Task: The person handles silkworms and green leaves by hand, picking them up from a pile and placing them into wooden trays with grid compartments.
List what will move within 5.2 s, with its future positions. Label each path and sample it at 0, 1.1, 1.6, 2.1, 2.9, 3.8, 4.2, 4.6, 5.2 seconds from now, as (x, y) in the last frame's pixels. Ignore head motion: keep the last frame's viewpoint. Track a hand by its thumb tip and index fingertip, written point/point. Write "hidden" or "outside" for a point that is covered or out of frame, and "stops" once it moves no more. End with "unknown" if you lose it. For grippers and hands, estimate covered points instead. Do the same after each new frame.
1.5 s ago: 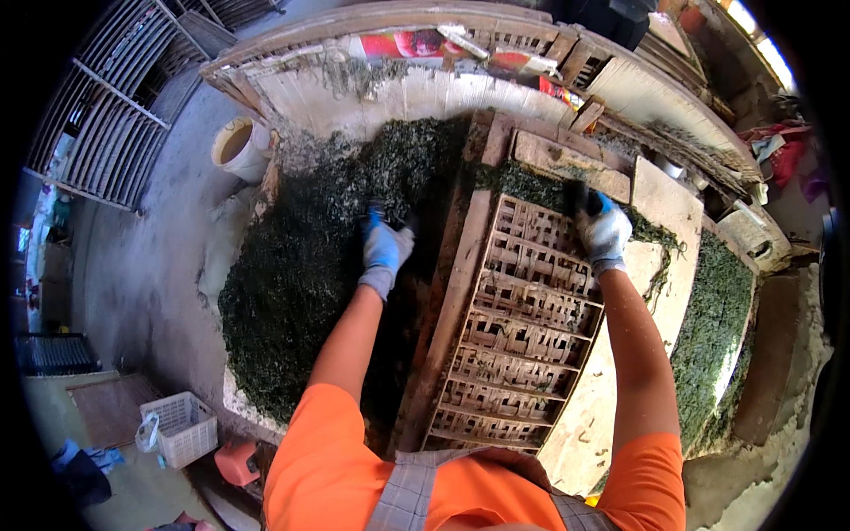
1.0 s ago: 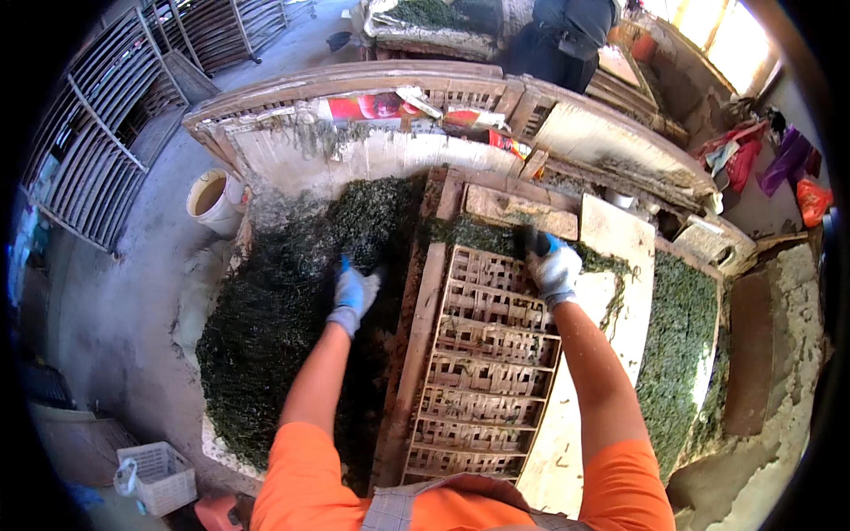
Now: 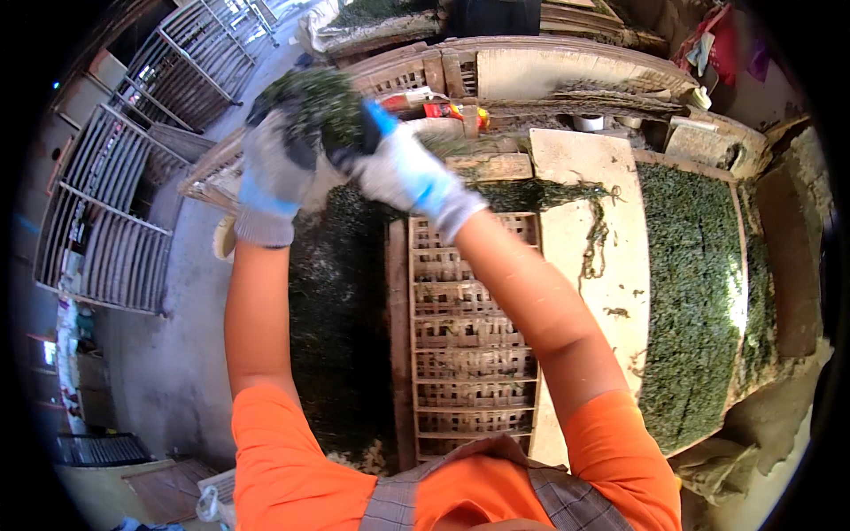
clump of dark green leaves: (316, 109) (467, 192) (470, 192) (474, 200) (465, 198) stops
left hand: (309, 126)/(319, 107) (413, 189)/(436, 158) (437, 217)/(429, 183) (402, 234)/(397, 184) (428, 228)/(436, 207) (436, 169)/(441, 179) (435, 190)/(443, 167) (427, 209)/(400, 190) (394, 209)/(385, 195)
right hand: (332, 158)/(327, 112) (523, 186)/(499, 172) (501, 218)/(504, 179) (437, 238)/(422, 211) (495, 213)/(495, 199) (472, 231)/(489, 204) (464, 219)/(461, 197) (528, 182)/(515, 171) (512, 199)/(506, 198)

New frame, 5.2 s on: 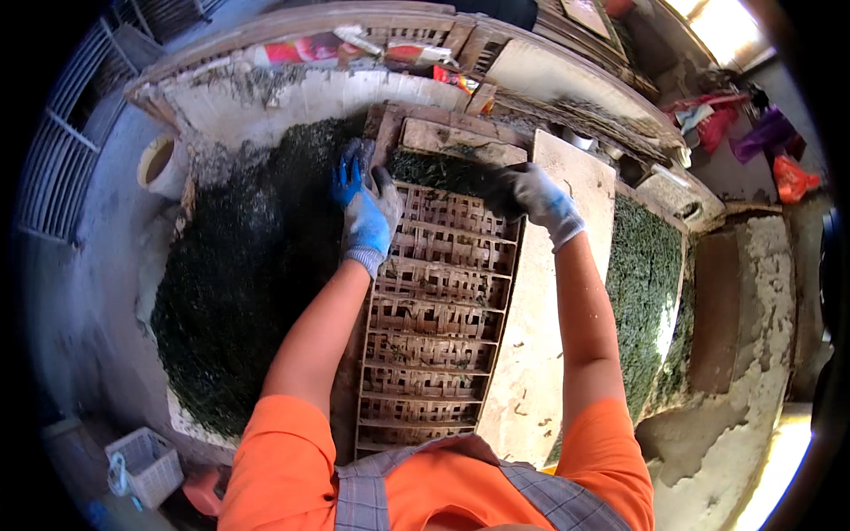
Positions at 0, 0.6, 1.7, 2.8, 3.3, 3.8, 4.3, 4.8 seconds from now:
flat wooden block: (462, 143) (462, 143) (446, 137) (461, 180) stops
clump of dark green leaves: hidden hidden hidden hidden (220, 325) hidden (147, 403) (156, 358)
left hand: (370, 165)/(363, 148) (357, 174)/(337, 151) (400, 170)/(397, 150) (382, 409)/(379, 381) (242, 456)/(237, 443) (51, 377)/(63, 344) (127, 361)/(143, 350) (166, 365)/(170, 339)
right hand: (494, 188)/(487, 186) (423, 159)/(423, 151) (470, 151)/(468, 134) (253, 340)/(214, 307) (232, 321)/(224, 300) unknown

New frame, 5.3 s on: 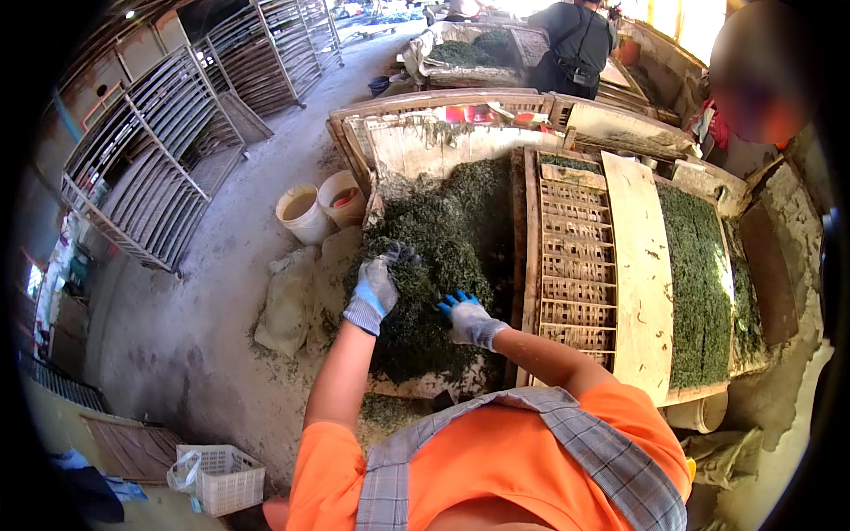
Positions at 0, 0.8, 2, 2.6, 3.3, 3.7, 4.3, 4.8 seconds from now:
clump of dark green leaves: (405, 265) (328, 151) (548, 194) (571, 198) (555, 205) (554, 205) (566, 184) hidden
clump of dark green leaves: hidden hidden hidden hidden hidden (452, 201) (570, 138) (570, 195)
left hand: (389, 250)/(405, 248) (325, 84)/(340, 97) (516, 184)/(506, 167) (537, 194)/(531, 181) (476, 188)/(472, 185) (457, 209)/(450, 203) (561, 142)/(568, 124) (558, 209)/(558, 188)
right hand: (452, 334)/(438, 302) (463, 291)/(467, 293) (563, 208)/(567, 208) (621, 187)/(622, 182) (577, 213)/(582, 206) (577, 215)/(580, 203) (584, 157)/(577, 150) (589, 211)/(586, 196)

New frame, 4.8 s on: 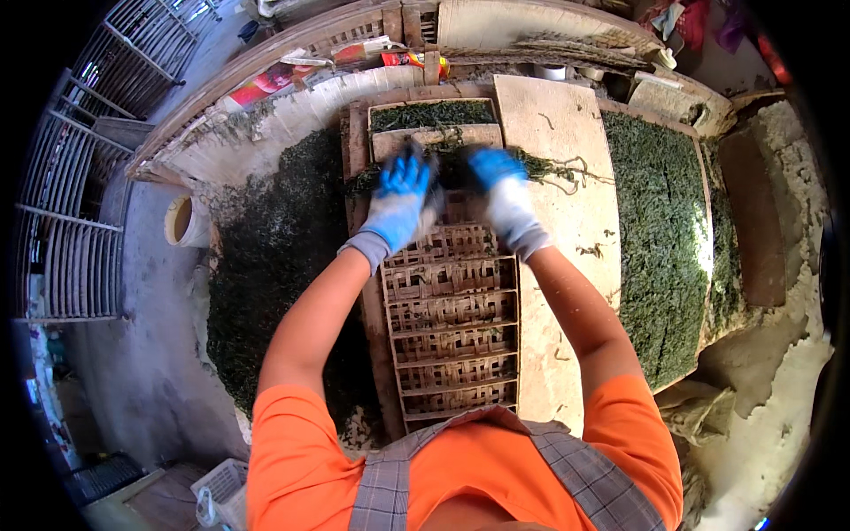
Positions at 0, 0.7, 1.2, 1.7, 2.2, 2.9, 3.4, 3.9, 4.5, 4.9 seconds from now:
clump of dark green leaves: (449, 167) (420, 180) (436, 176) (453, 168) (442, 175) (488, 167) (459, 173) (483, 171) (424, 178) (424, 178)
left hand: (429, 196)/(427, 158) (393, 203)/(391, 165) (369, 208)/(361, 152) (396, 170)/(398, 167) (412, 213)/(422, 184) (518, 180)/(514, 139) (442, 170)/(436, 155) (441, 178)/(458, 150) (390, 186)/(380, 164) (349, 202)/(336, 186)
right hand: (486, 189)/(478, 165) (433, 197)/(431, 184) (417, 209)/(406, 178) (410, 208)/(397, 189) (440, 202)/(441, 195) (456, 195)/(467, 180) (433, 210)/(454, 180) (511, 185)/(516, 178) (475, 160)/(474, 157) (433, 188)/(440, 176)

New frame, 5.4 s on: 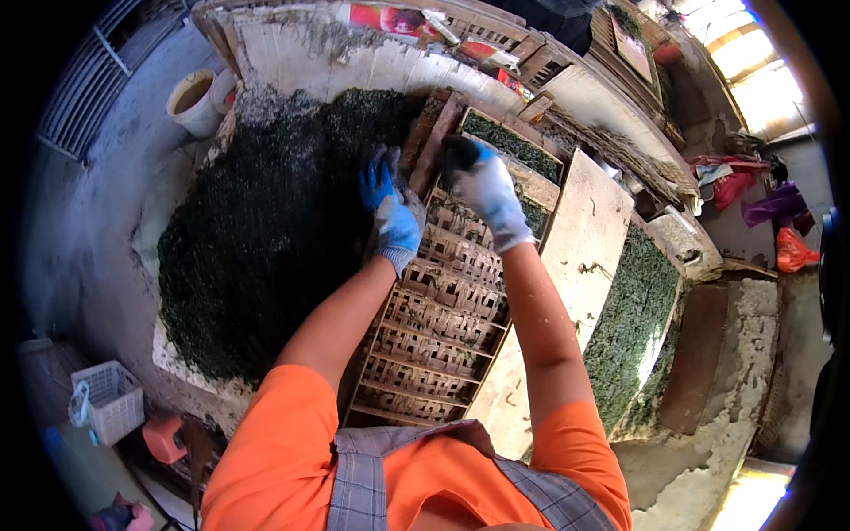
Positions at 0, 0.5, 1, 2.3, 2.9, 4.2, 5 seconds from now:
flat wooden block: (515, 175) (515, 175) (515, 175) (496, 198) (485, 192) (500, 201) (500, 201)
clump of dark green leaves: hidden hidden hidden hidden hidden (213, 254) (57, 322)
left hand: (407, 182)/(399, 152) (401, 170)/(400, 154) (413, 181)/(405, 151) (423, 176)/(426, 158) (305, 321)/(312, 330) (176, 341)/(187, 327) (207, 344)/(215, 298)
right hand: (450, 168)/(448, 149) (511, 195)/(515, 183) (508, 200)/(510, 192) (503, 205)/(499, 196) (485, 184)/(490, 184) (230, 267)/(238, 236) unknown

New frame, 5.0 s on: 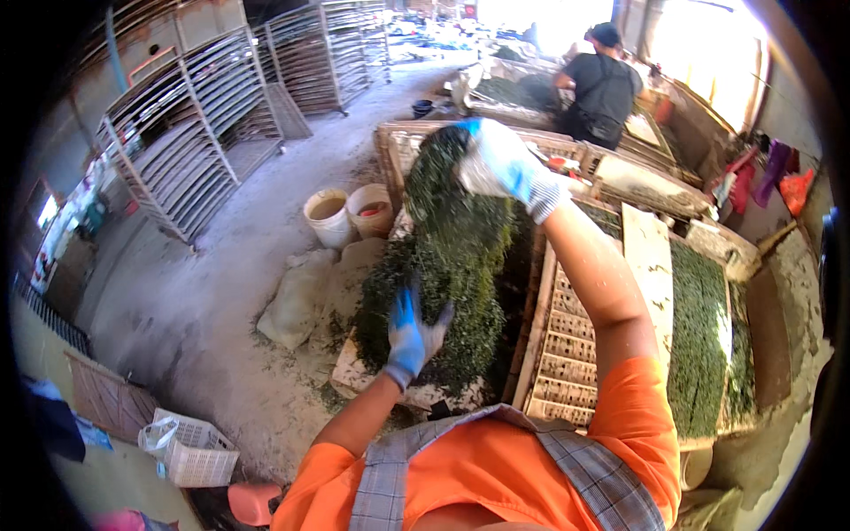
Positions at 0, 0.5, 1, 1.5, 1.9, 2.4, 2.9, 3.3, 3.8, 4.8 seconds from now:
clump of dark green leaves: (449, 199) (461, 289) (450, 281) (427, 220) (410, 101) (608, 308) (606, 254) (587, 262) (597, 262) (579, 270)
left hand: (445, 316)/(442, 299) (448, 282)/(458, 287) (450, 248)/(456, 254) (440, 174)/(450, 182) (380, 31)/(405, 37) (622, 285)/(623, 299) (595, 252)/(591, 257) (559, 242)/(551, 224) (556, 251)/(557, 233) (504, 226)/(492, 220)
right hand: (467, 156)/(467, 150) (479, 293)/(481, 290) (451, 327)/(439, 292) (420, 271)/(419, 235) (486, 350)/(480, 346) (627, 276)/(598, 265) (639, 249)/(630, 247) (605, 278)/(610, 274) (673, 280)/(674, 287) (597, 282)/(602, 273)

